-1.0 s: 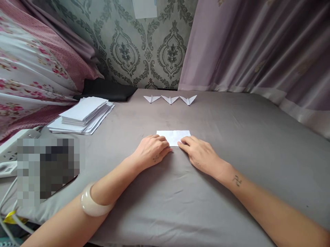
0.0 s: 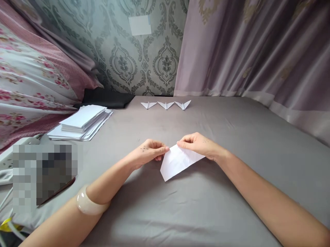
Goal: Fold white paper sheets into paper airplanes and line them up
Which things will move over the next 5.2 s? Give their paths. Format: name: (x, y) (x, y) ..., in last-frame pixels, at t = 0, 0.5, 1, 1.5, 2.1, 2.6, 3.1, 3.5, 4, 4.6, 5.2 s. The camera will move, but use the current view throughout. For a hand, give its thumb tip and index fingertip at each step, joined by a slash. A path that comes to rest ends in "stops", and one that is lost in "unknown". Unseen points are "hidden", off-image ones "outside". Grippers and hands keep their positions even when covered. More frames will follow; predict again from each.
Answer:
white folded paper sheet: (178, 161) (174, 158) stops
left hand: (172, 148)/(167, 156) (167, 149)/(168, 148) (167, 150)/(171, 150) stops
right hand: (178, 143)/(179, 149) (174, 143)/(176, 146) (176, 147)/(177, 148) (176, 146)/(175, 148) (178, 147)/(177, 152) (180, 149)/(178, 153) (180, 149)/(178, 153) (181, 149)/(178, 154) (181, 151)/(178, 153) (183, 152)/(178, 153) (193, 156)/(187, 157)

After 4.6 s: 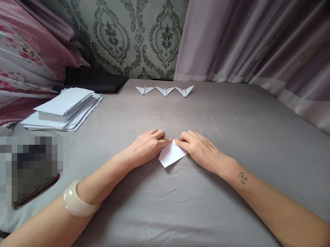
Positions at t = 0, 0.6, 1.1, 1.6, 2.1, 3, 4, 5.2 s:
white folded paper sheet: (172, 153) (173, 152) (174, 153) (179, 154) (206, 159) (195, 148) (179, 139) (179, 132)
left hand: (166, 144)/(172, 141) (166, 144)/(172, 142) (176, 141)/(169, 145) (179, 142)/(174, 143) (196, 149)/(190, 150) (187, 143)/(182, 142) (169, 142)/(175, 143) (172, 140)/(173, 144)
right hand: (185, 146)/(178, 146) (196, 150)/(188, 151) (208, 150)/(197, 151) (190, 143)/(189, 134) (198, 144)/(194, 147) (192, 125)/(192, 132) (178, 149)/(173, 143) (179, 143)/(177, 148)

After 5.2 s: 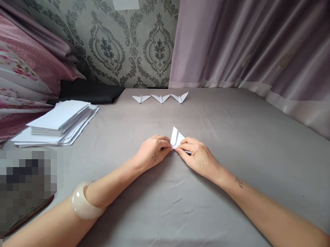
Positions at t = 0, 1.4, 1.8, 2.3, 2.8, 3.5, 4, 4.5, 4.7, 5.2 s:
left hand: (171, 147)/(173, 151) (160, 152)/(172, 152) (159, 152)/(172, 149) (160, 152)/(173, 150) (163, 153)/(170, 155) (161, 152)/(173, 152) (159, 152)/(174, 148) (161, 155)/(173, 152) (161, 155)/(172, 152) (169, 156)/(175, 154)
right hand: (179, 149)/(177, 155) (176, 145)/(179, 150) (176, 145)/(178, 150) (176, 147)/(174, 148) (177, 146)/(175, 151) (178, 144)/(179, 149) stops

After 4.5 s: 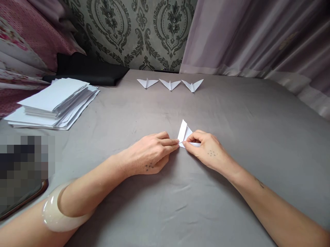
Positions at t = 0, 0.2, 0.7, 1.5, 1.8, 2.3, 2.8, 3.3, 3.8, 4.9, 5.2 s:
white folded paper sheet: (186, 135) (186, 135) (186, 135) (191, 141) (193, 142) (194, 141) (194, 137) (195, 136) (194, 134) (192, 133) (191, 134)
left hand: (167, 154)/(181, 150) (167, 154)/(179, 151) (176, 155)/(183, 153) (182, 160)/(185, 156) (181, 160)/(187, 156) (183, 160)/(187, 155) (191, 164)/(192, 151) (190, 164)/(192, 151) (190, 163)/(192, 150) (191, 163)/(190, 151) (186, 163)/(186, 150)
right hand: (186, 142)/(188, 148) (186, 143)/(188, 148) (187, 142)/(187, 147) (202, 146)/(206, 154) (205, 147)/(212, 155) (208, 148)/(215, 157) (211, 140)/(215, 149) (212, 139)/(202, 139) (190, 154)/(189, 144) (199, 150)/(191, 146) (192, 153)/(185, 140)

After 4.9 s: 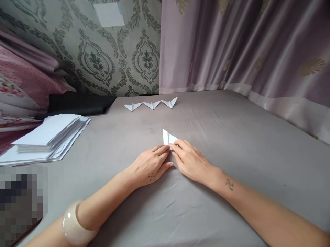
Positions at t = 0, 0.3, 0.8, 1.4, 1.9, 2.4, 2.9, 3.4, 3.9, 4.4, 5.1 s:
white folded paper sheet: (170, 139) (170, 140) (172, 142) (168, 144) (173, 166) (173, 171) (174, 180) (172, 167) (175, 167) (183, 172) (174, 158)
left hand: (173, 163)/(173, 155) (169, 164)/(169, 155) (166, 154)/(168, 150) (165, 146)/(167, 147) (166, 150)/(167, 154) (168, 159)/(168, 156) (170, 164)/(171, 158) (166, 152)/(163, 152) (167, 153)/(164, 154) (172, 158)/(168, 168) (162, 149)/(155, 163)
right hand: (177, 152)/(172, 150) (173, 156)/(167, 147) (184, 148)/(183, 149) (174, 147)/(171, 150) (174, 152)/(171, 154) (174, 155)/(173, 160) (172, 161)/(171, 166) (172, 149)/(167, 154) (168, 157)/(165, 158) (171, 160)/(170, 167) (169, 156)/(171, 164)

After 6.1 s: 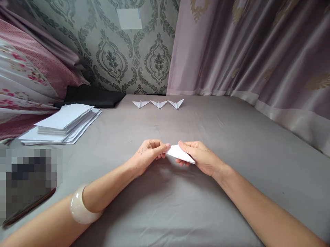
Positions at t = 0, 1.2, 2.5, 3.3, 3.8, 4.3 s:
white folded paper sheet: (180, 154) (167, 144) (165, 141) (169, 140) stops
left hand: (171, 145)/(163, 155) (162, 140)/(162, 141) (160, 141)/(161, 146) (161, 139)/(160, 145) (161, 140)/(160, 145) (159, 141)/(165, 141)
right hand: (177, 141)/(175, 155) (171, 142)/(165, 144) (169, 141)/(166, 143) (168, 137)/(169, 142) (167, 136)/(174, 142) (167, 137)/(176, 141)

